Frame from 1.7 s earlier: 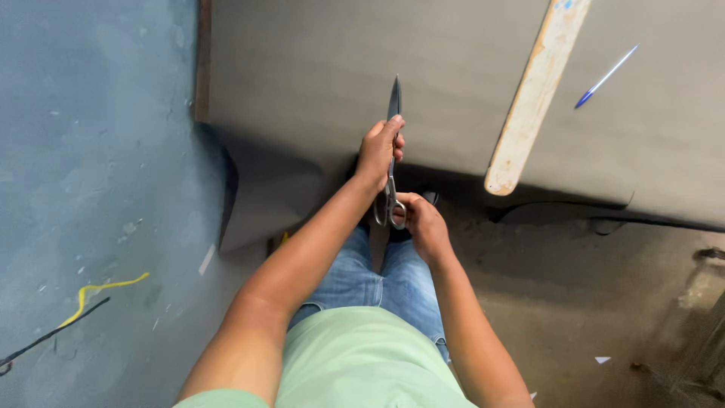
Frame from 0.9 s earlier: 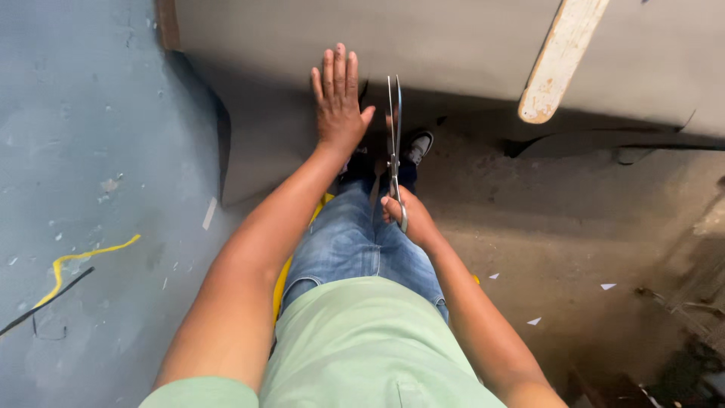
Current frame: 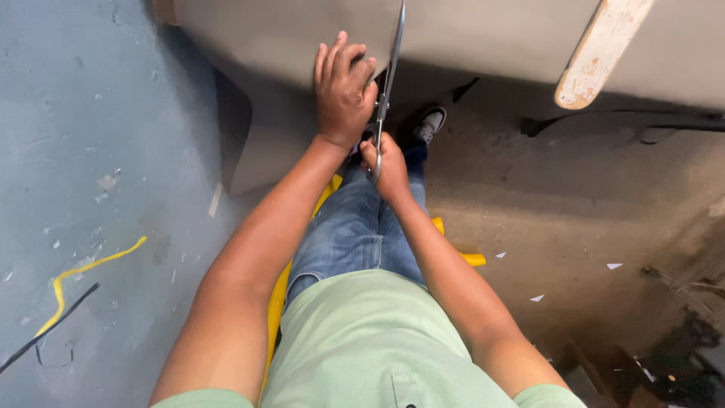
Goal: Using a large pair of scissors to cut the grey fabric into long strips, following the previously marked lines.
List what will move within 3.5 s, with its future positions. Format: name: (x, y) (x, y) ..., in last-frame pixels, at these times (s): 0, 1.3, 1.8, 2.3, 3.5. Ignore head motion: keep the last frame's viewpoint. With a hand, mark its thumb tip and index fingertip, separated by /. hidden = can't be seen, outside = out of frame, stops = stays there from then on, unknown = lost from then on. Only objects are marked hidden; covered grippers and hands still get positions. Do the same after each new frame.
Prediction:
large metal scissors: (383, 104) (388, 76) (390, 62) (393, 36) outside
left hand: (367, 89)/(375, 73) (364, 92)/(373, 73) (360, 93)/(369, 74) (357, 88)/(365, 72) (349, 90)/(362, 76)
right hand: (365, 151)/(368, 157) (367, 119)/(376, 133) (370, 107)/(377, 125) (368, 77)/(381, 103) outside

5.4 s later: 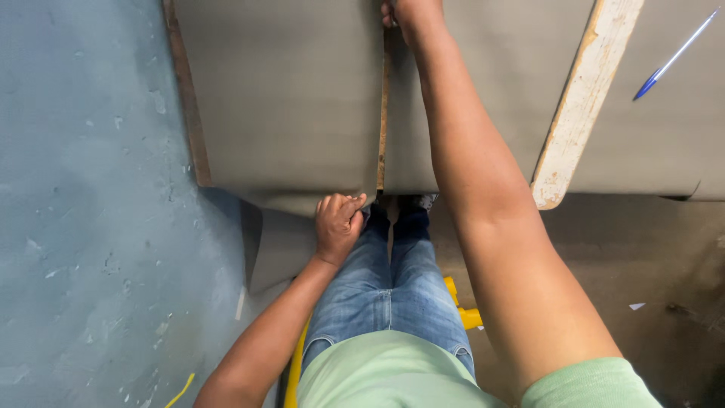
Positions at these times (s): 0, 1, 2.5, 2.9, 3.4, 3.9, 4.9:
large metal scissors: hidden outside outside outside outside outside (439, 202)
left hand: (356, 215)/(367, 204) (300, 31)/outside (301, 35)/outside (301, 31)/outside (301, 33)/outside (302, 35)/outside (330, 41)/(306, 11)
right hand: outside outside outside outside outside outside (431, 243)/(448, 253)

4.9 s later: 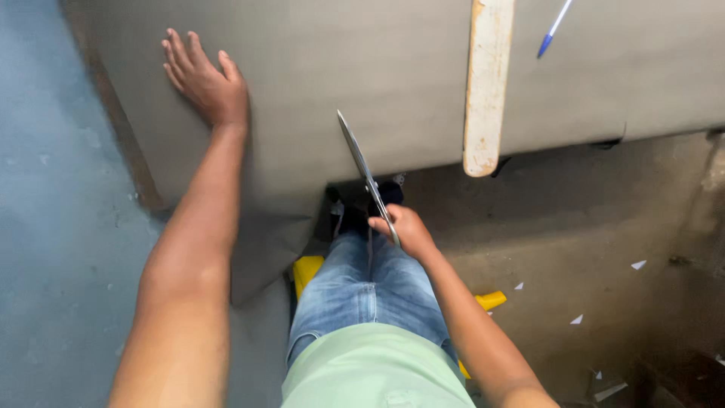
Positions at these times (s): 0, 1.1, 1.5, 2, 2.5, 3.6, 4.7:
large metal scissors: (372, 186) (612, 190) (581, 193) (577, 200) (572, 200) (548, 161) (563, 115)
long white wooden ruler: (487, 85) (432, 70) (348, 112) (336, 145) stops
left hand: (228, 53)/(196, 29) (524, 140)/(516, 100) (481, 164)/(469, 148) (528, 134)/(534, 131) (545, 142)/(549, 144) (557, 149)/(571, 145) (553, 153)/(561, 156)
right hand: (372, 227)/(390, 233) (603, 223)/(605, 231) (588, 233)/(586, 235) (584, 240)/(583, 242) (583, 239)/(582, 242) (543, 198)/(550, 209) (554, 152)/(562, 165)

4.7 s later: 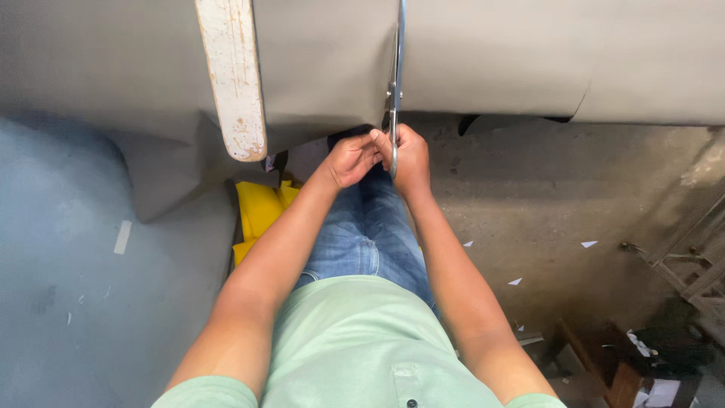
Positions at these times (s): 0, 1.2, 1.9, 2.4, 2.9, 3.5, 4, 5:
large metal scissors: (395, 91) outside outside outside outside outside outside outside
left hand: (382, 136)/(390, 142) (376, 138)/(387, 142) (375, 139)/(390, 143) (376, 142)/(390, 143) (380, 37)/(383, 47) outside outside outside
right hand: (374, 138)/(385, 155) (373, 22)/(398, 49) outside outside outside outside outside outside

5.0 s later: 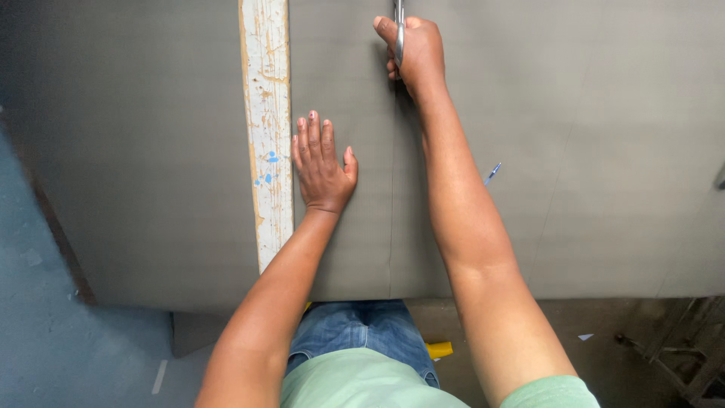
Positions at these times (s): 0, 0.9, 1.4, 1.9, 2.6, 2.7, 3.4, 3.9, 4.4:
large metal scissors: (400, 28) outside outside (400, 51) (420, 330) (429, 342) (571, 349) (573, 356) (553, 352)
left hand: (349, 155)/(328, 128) (349, 157)/(328, 130) (350, 158)/(328, 130) (352, 160)/(330, 134) (372, 226)/(353, 197) (375, 248)/(357, 222) (414, 306)/(379, 278) (413, 302)/(378, 273) (426, 304)/(404, 285)
right hand: (377, 29)/(401, 50) outside outside (379, 81)/(392, 100) (411, 363)/(421, 365) (420, 374)/(431, 375) (557, 382)/(562, 382) (559, 387)/(565, 392) (543, 387)/(547, 390)

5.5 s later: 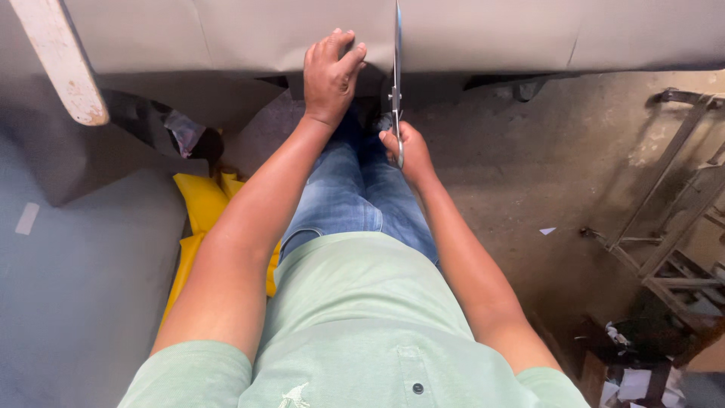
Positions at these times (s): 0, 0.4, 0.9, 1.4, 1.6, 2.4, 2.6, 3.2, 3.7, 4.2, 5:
large metal scissors: (395, 96) (396, 96) (395, 98) (394, 65) (394, 67) (396, 30) (396, 5) outside outside outside outside
left hand: (367, 65)/(366, 54) (364, 66)/(365, 55) (363, 65)/(366, 56) (363, 67)/(366, 56) (363, 67)/(366, 57) (363, 68)/(366, 57) (362, 69)/(366, 58) (375, 62)/(358, 60) (400, 64)/(410, 22) (403, 73)/(407, 25) (401, 78)/(408, 29)
right hand: (382, 140)/(391, 147) (382, 137)/(391, 148) (379, 138)/(391, 152) (375, 106)/(392, 124) (374, 108)/(393, 127) (373, 75)/(394, 95) (374, 48)/(395, 70) (376, 42)/(398, 70) (376, 43)/(393, 68) (371, 10)/(390, 36) outside

